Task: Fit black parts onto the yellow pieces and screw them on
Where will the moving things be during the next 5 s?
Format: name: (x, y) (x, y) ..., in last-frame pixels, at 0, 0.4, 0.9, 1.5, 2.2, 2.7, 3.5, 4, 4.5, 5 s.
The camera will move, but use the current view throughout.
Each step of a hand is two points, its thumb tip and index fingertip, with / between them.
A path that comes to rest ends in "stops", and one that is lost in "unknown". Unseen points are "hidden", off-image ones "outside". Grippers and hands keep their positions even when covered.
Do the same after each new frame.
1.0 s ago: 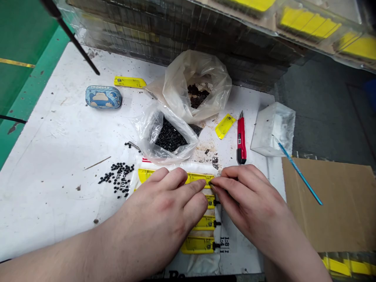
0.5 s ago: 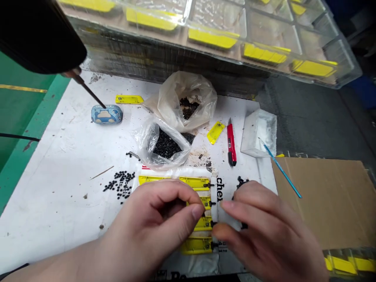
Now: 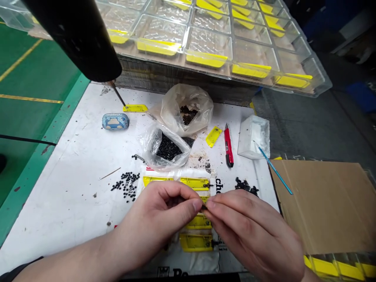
small black part: (204, 207) (211, 201) (207, 204) stops
left hand: (213, 205)/(204, 211) (203, 209)/(204, 203) (207, 221)/(196, 220) (207, 224)/(198, 221) (205, 222)/(199, 220) (208, 224)/(199, 221) stops
right hand: (214, 213)/(207, 207) (227, 213)/(213, 205) (217, 207)/(212, 209) stops

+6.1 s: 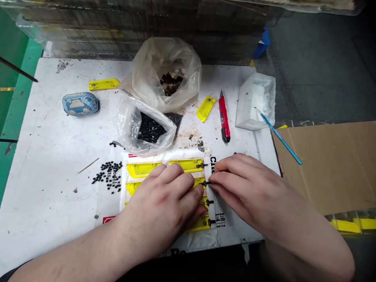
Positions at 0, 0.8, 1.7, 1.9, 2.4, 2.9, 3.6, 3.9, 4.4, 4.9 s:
left hand: (205, 203)/(200, 194) (205, 201)/(200, 193) (205, 204)/(198, 192) (201, 192)/(198, 184) (208, 194)/(197, 173) (207, 193)/(196, 170) (213, 199)/(194, 171) (210, 197)/(194, 171) (185, 184)/(184, 181) (194, 196)/(192, 189)
right hand: (217, 184)/(211, 184) (211, 182)/(211, 186) (217, 188)/(205, 183) (222, 172)/(213, 164) (220, 168)/(213, 164) (215, 168)/(210, 166) (207, 167)/(202, 168) (209, 175)/(198, 172) (207, 147)/(205, 146) (206, 146)/(204, 145)

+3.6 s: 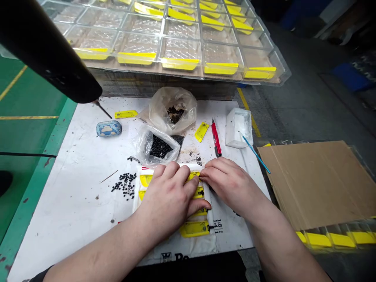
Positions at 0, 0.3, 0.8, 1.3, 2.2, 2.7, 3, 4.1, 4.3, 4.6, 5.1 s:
small black part: hidden hidden hidden hidden (192, 187) (193, 191) (205, 207) (204, 212) (205, 212) (204, 211) (207, 209)
left hand: (211, 204)/(195, 181) (208, 202)/(195, 181) (188, 189)/(187, 188) (195, 197)/(194, 193) (188, 188)/(191, 192) (190, 190)/(194, 199) (202, 213)/(203, 209) (191, 208)/(183, 214) (190, 208)/(183, 213) (195, 211)/(185, 215) (206, 239)/(200, 217)
right hand: (205, 177)/(201, 179) (207, 183)/(198, 181) (204, 162)/(203, 161) (204, 161)/(202, 160) (205, 192)/(197, 182) (202, 193)/(193, 188) (214, 209)/(207, 205) (213, 216)/(205, 212) (212, 216)/(206, 212) (212, 216)/(206, 211) (215, 216)/(210, 210)

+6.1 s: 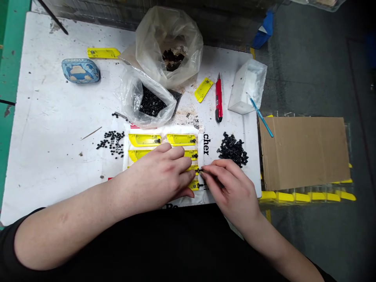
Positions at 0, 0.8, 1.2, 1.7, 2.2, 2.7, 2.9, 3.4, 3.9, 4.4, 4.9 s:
small black part: hidden hidden hidden hidden hidden (181, 123) (191, 140) (180, 149) (202, 178) (198, 189) (194, 187)
left hand: (196, 193)/(192, 174) (195, 198)/(190, 176) (196, 200)/(187, 180) (201, 201)/(184, 182) (203, 197)/(183, 181) (186, 148)/(178, 161) (183, 142)/(192, 155) (188, 153)/(181, 157) (199, 188)/(190, 178) (190, 193)/(185, 191) (187, 186)/(177, 188)
right hand: (206, 174)/(202, 169) (205, 179)/(197, 174) (205, 138)/(199, 136) (192, 112)/(190, 115) (192, 113)/(189, 118) (191, 123)/(185, 123) (199, 139)/(197, 135) (196, 151)/(186, 139) (211, 178)/(204, 176) (205, 189)/(198, 188) (203, 190)/(196, 187)

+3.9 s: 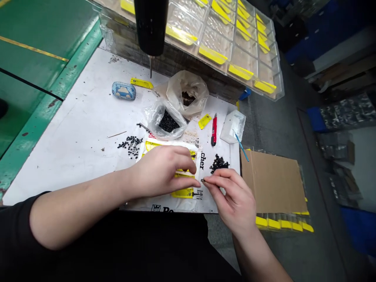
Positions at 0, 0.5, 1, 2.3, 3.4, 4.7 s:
small black part: (203, 181) (194, 194) (191, 193) (196, 193) (195, 194) (191, 194)
left hand: (201, 186)/(193, 181) (188, 197)/(183, 196) (186, 191)/(177, 191) (190, 208)/(190, 198) (188, 206)/(187, 198) (173, 134)/(168, 132)
right hand: (207, 184)/(204, 180) (199, 197)/(194, 195) (197, 197)/(192, 195) (202, 197)/(198, 193) (200, 199)/(196, 195) (215, 192)/(221, 187)

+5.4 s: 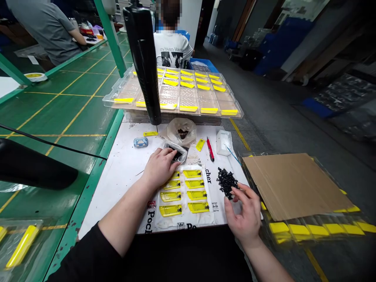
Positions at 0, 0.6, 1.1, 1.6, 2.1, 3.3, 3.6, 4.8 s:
black electric screwdriver: (145, 64) (145, 64) (145, 64) (194, 100) (244, 136) (225, 152) (224, 152) (214, 142)
left hand: (179, 162)/(177, 152) (178, 160)/(177, 153) (172, 154)/(172, 155) (174, 155)/(173, 156) (195, 171)/(198, 171) (197, 176)/(196, 178) (198, 176)/(196, 178) (193, 176)/(189, 175)
right hand: (227, 198)/(233, 187) (225, 183)/(227, 171) (174, 67)/(157, 66) unknown

